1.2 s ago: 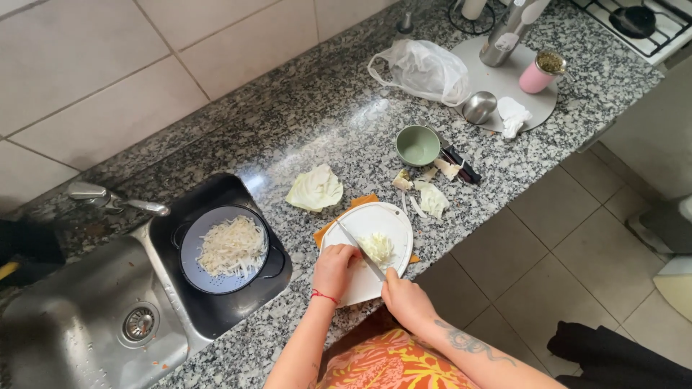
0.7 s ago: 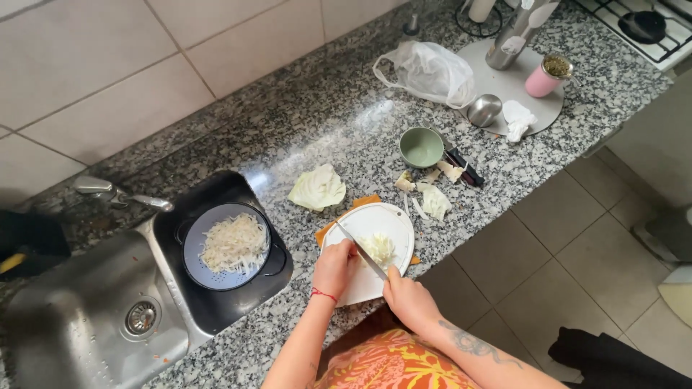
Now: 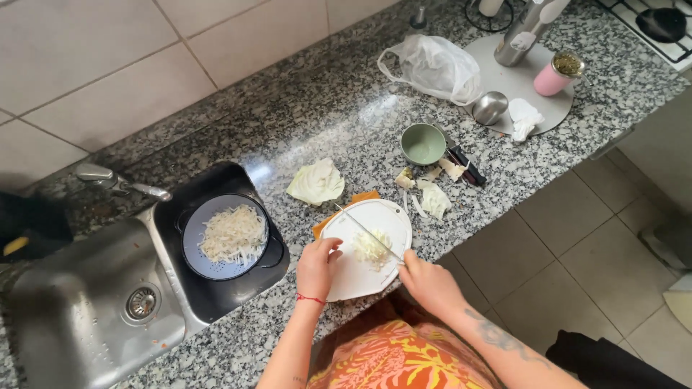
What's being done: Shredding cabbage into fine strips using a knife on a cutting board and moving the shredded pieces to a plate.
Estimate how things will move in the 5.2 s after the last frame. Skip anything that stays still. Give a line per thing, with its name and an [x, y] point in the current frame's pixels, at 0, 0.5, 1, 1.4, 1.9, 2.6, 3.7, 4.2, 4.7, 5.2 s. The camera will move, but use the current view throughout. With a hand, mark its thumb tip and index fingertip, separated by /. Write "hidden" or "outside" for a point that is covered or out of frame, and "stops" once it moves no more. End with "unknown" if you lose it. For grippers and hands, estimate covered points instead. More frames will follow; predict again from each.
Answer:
large kitchen knife with black handle: [387, 250] [400, 246] [404, 247] [397, 247] [396, 247] [401, 244] [393, 243] [390, 243] [406, 240] [416, 270]
left hand: [338, 251]/[340, 244] [352, 267]/[345, 258] [295, 244]/[281, 240] [341, 255]/[340, 260] [244, 251]/[246, 255] [268, 292]/[248, 278] [224, 342]/[251, 350] unknown
right hand: [400, 268]/[411, 271] [420, 273]/[429, 274] [421, 273]/[430, 273] [418, 275]/[427, 274] [415, 271]/[424, 271] [419, 269]/[426, 268] [414, 268]/[421, 268] [408, 263]/[415, 263] [429, 262]/[431, 255] [432, 284]/[425, 264]

